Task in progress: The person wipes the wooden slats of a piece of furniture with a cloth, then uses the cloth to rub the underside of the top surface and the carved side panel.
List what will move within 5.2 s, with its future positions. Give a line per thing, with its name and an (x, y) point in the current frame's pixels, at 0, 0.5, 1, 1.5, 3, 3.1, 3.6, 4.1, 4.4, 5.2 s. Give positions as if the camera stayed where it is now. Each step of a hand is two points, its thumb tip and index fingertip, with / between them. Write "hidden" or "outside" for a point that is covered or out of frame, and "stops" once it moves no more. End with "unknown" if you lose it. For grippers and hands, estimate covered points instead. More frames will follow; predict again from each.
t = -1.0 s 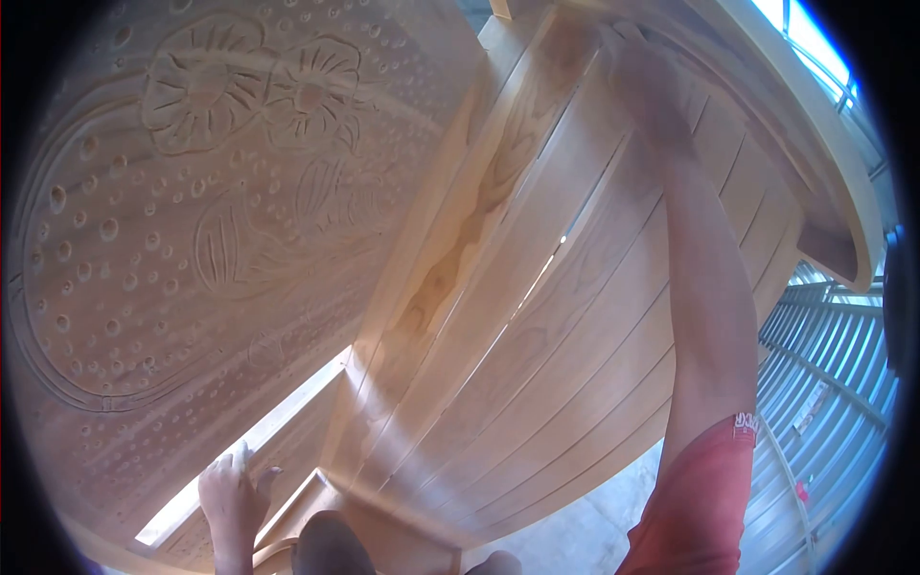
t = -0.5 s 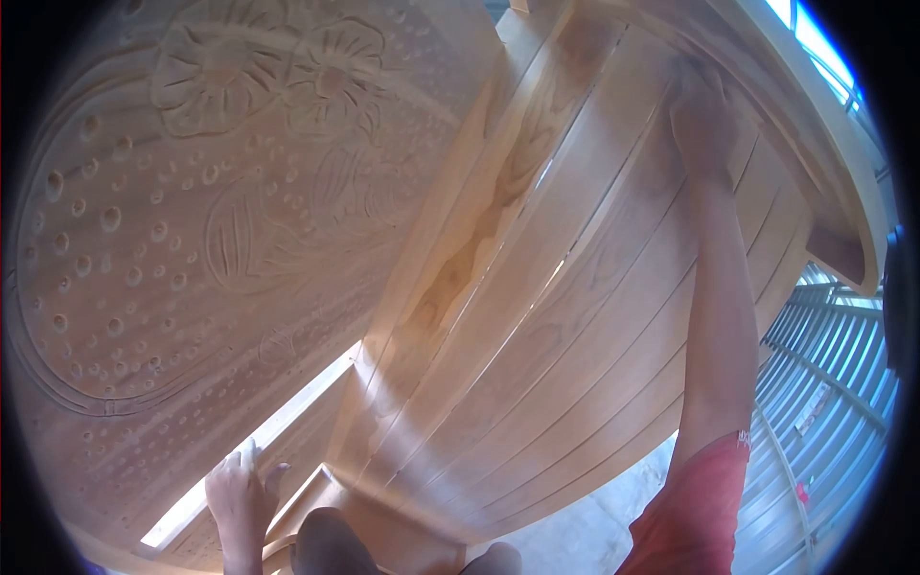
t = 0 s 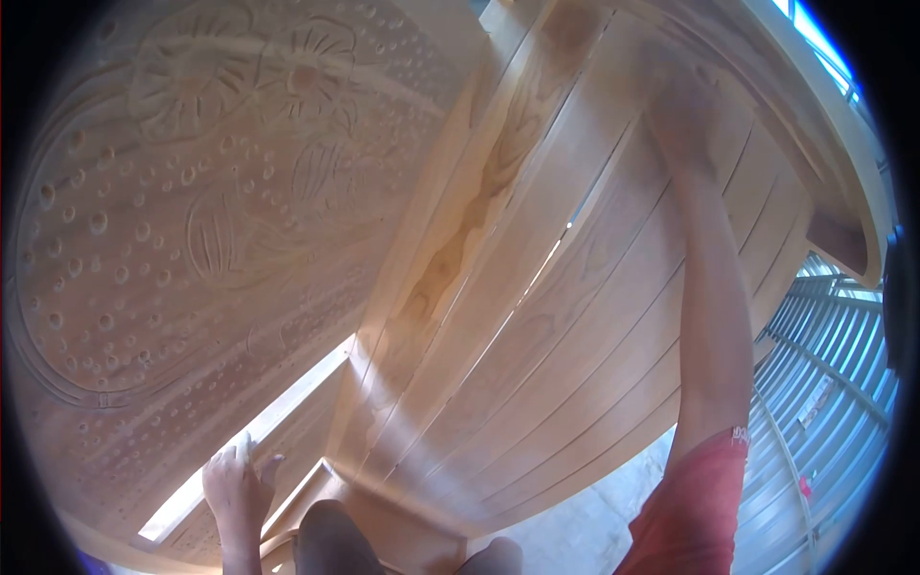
small brownish cloth pad: (687, 76) (553, 186) (525, 214) (605, 105) (537, 88) (546, 51) (544, 62) (542, 106) (544, 152) (497, 157)
right hand: (662, 74)/(649, 46) (539, 194)/(526, 169) (521, 234)/(503, 217) (594, 126)/(576, 101) (511, 104)/(522, 72) (520, 58)/(533, 29) (509, 87)/(525, 58) (523, 125)/(531, 92) (552, 166)/(545, 146) (496, 156)/(487, 133)

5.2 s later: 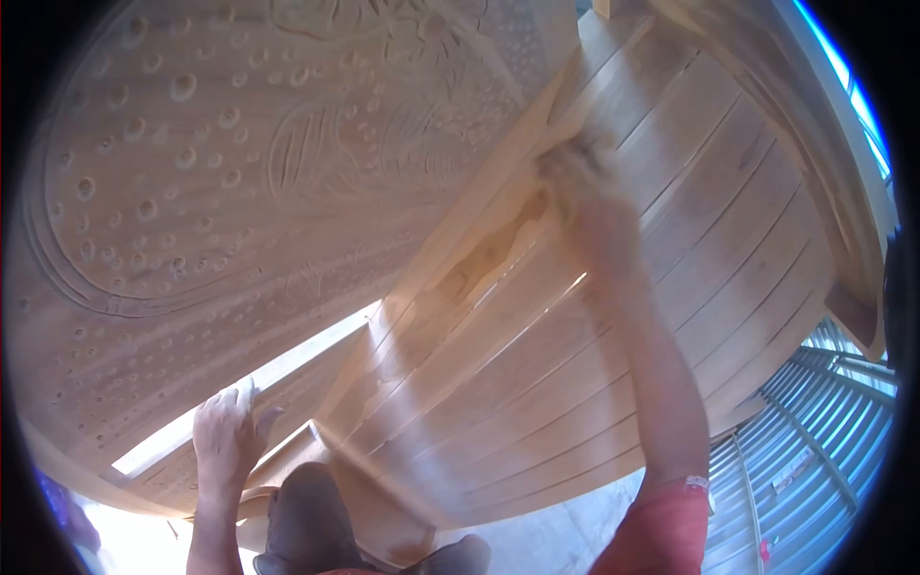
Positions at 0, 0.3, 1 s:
small brownish cloth pad: (572, 158) (614, 94) (557, 152)
right hand: (571, 157)/(568, 134) (590, 115)/(592, 100) (540, 183)/(534, 159)

